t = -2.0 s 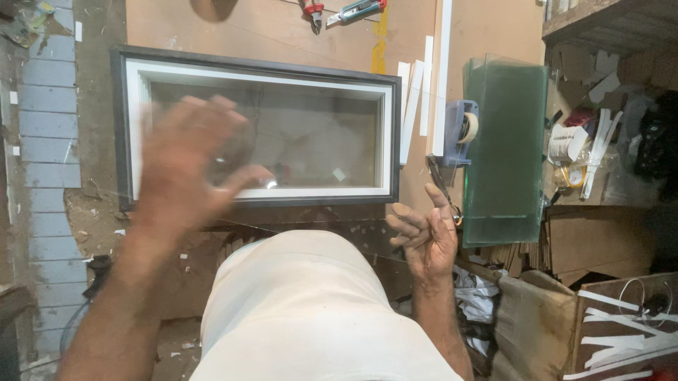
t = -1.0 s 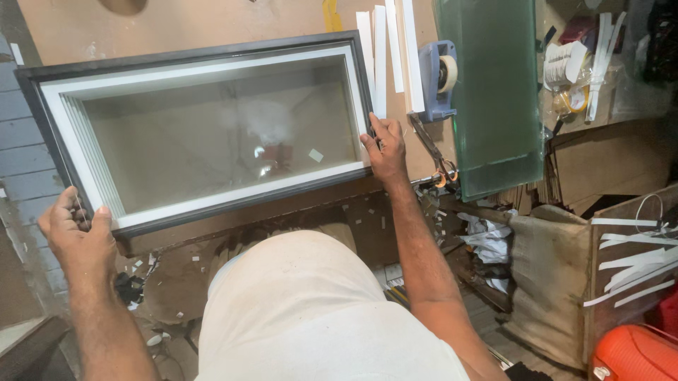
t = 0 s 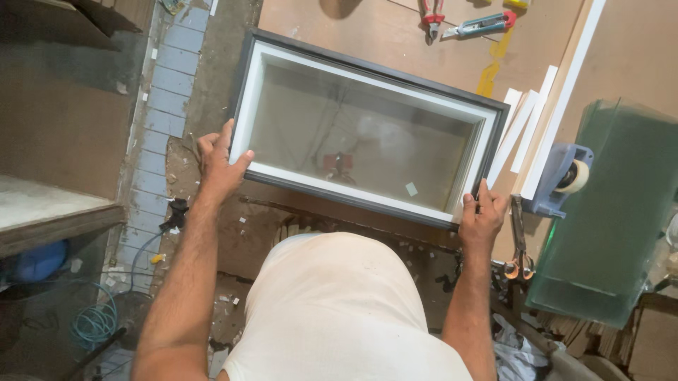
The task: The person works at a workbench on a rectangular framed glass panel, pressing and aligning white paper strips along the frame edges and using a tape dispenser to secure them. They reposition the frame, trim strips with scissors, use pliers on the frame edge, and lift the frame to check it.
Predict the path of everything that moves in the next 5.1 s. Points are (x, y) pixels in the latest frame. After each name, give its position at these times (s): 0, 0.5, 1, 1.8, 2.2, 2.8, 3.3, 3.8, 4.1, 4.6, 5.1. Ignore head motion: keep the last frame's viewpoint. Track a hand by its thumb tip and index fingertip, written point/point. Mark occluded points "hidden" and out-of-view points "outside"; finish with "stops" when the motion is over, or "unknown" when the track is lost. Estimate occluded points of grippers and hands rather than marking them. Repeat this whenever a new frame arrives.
black rectangular picture frame: (362, 131) (362, 131) (362, 131) (355, 126) (356, 124) (352, 127) (349, 134) (347, 132) (339, 136) (331, 133) (337, 131)
clear glass pane: (362, 131) (361, 130) (362, 128) (358, 127) (358, 125) (351, 127) (348, 134) (345, 133) (337, 136) (330, 133) (337, 131)
left hand: (252, 153)/(230, 116) (252, 151)/(231, 116) (254, 151)/(231, 117) (224, 162)/(212, 146) (222, 163)/(216, 156) (217, 163)/(206, 155) (222, 165)/(221, 158) (233, 181)/(216, 154) (215, 179)/(208, 164) (210, 181)/(202, 171) (249, 218)/(235, 208)
right hand: (466, 196)/(482, 181) (467, 197)/(482, 181) (466, 196)/(480, 180) (468, 220)/(482, 210) (465, 222)/(473, 218) (478, 227)/(482, 222) (471, 226)/(474, 222) (448, 236)/(468, 223) (452, 240)/(463, 229) (455, 243)/(462, 232) (520, 202)/(536, 205)

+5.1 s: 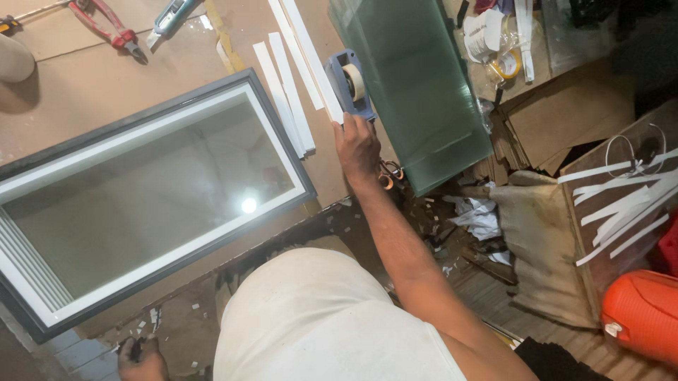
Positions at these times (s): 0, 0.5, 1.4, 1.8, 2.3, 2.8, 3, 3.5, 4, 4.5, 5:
long white paper strip: (315, 64) (314, 62) (163, 191) (153, 249) (175, 255) (181, 255) stops
long white paper strip: hidden hidden hidden hidden hidden (318, 81) (319, 80) (241, 75) (58, 176) (68, 147) (79, 144)
left hand: (147, 328)/(128, 332) (173, 336)/(161, 336) (191, 200)/(190, 184) (42, 297)/(16, 297) (72, 321)/(48, 325) (30, 349)/(32, 349) (24, 360)/(29, 361) (124, 222)/(120, 213) outside outside outside
right hand: (333, 127)/(345, 119) (330, 117)/(344, 119) (298, 214)/(291, 203) (296, 182)/(299, 175) (299, 192)/(310, 170) (329, 122)/(346, 122) (330, 119)/(347, 124) (276, 121)/(281, 121) (263, 110)/(268, 103) (212, 69)/(233, 66) (205, 61)/(225, 62)

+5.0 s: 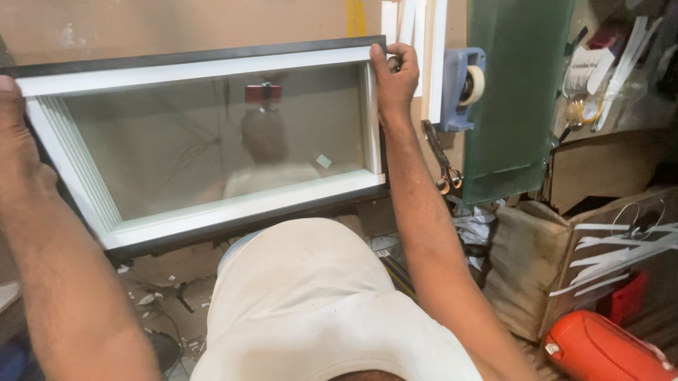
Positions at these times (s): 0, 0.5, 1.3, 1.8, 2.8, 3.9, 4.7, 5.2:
long white paper strip: (201, 70) (326, 78) stops
short white paper strip: hidden (405, 70) (407, 70) (417, 83) (383, 119) (384, 116) (381, 109) (382, 107)
left hand: (29, 69)/(18, 67) (60, 223)/(68, 218) (113, 300)/(118, 293) (279, 157)/(271, 147) (375, 152)/(378, 126) (376, 152)/(379, 127) (369, 178)/(377, 123) (368, 181)/(377, 124)
right hand: (369, 28)/(382, 33) (403, 120)/(413, 122) (402, 126)/(407, 129) (416, 143)/(415, 140) (401, 169)/(408, 167) (472, 128)/(466, 133) (393, 186)/(389, 164) (377, 183)/(382, 164)

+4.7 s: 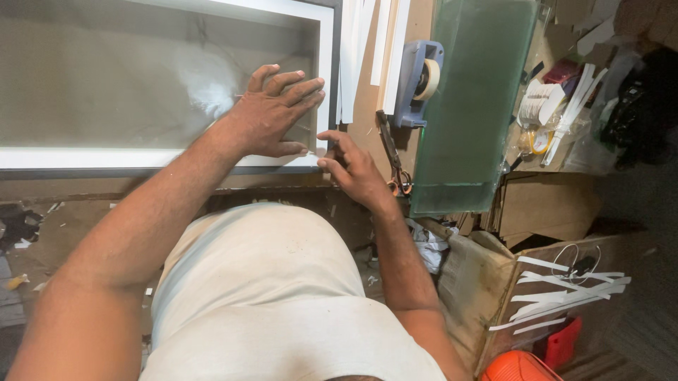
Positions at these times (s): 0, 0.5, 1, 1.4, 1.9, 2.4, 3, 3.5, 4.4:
left hand: (301, 155)/(316, 93) (299, 158)/(315, 94) (300, 158)/(315, 94) (298, 154)/(314, 95) (311, 118)/(314, 97) (314, 97)/(312, 96) (319, 101)/(315, 34) (315, 99)/(313, 27) (318, 100)/(315, 3)
right hand: (321, 163)/(322, 138) (307, 159)/(315, 138) (319, 163)/(341, 145) (421, 102)/(419, 108) (424, 118)/(417, 122) (418, 127)/(422, 129) (384, 39)/(379, 31) outside (347, 6)/(361, 16)

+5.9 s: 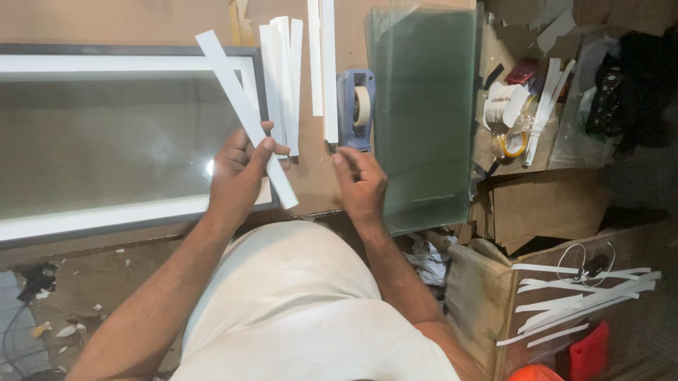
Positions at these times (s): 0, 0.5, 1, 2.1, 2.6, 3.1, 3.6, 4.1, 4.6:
short white paper strip: (247, 119) (202, 124) (127, 146) outside outside outside outside outside outside
left hand: (268, 139)/(275, 127) (202, 138)/(222, 133) (137, 165)/(132, 154) outside outside outside outside outside outside
right hand: (339, 159)/(343, 153) (366, 132)/(360, 137) (364, 146)/(362, 149) (195, 248)/(210, 252) (88, 268)/(105, 267) outside outside outside outside

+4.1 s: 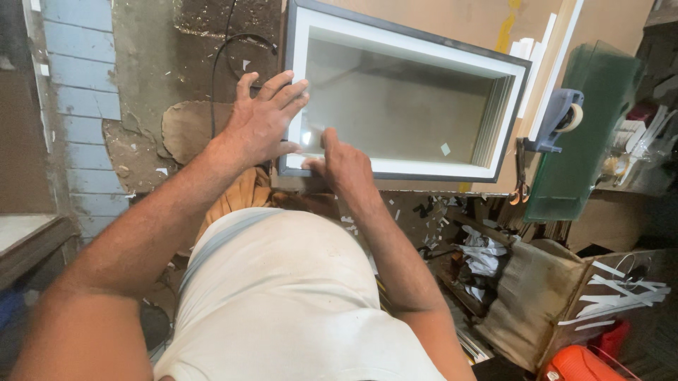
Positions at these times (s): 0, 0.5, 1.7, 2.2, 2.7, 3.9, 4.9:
short white paper strip: (298, 85) (297, 85) hidden hidden hidden (302, 116) (297, 118)
left hand: (297, 151)/(303, 96) (288, 168)/(300, 99) unknown
right hand: (305, 162)/(328, 145) (354, 172)/(372, 166) (574, 143)/(561, 146) (565, 153)/(559, 153) (555, 158)/(555, 160) outside outside

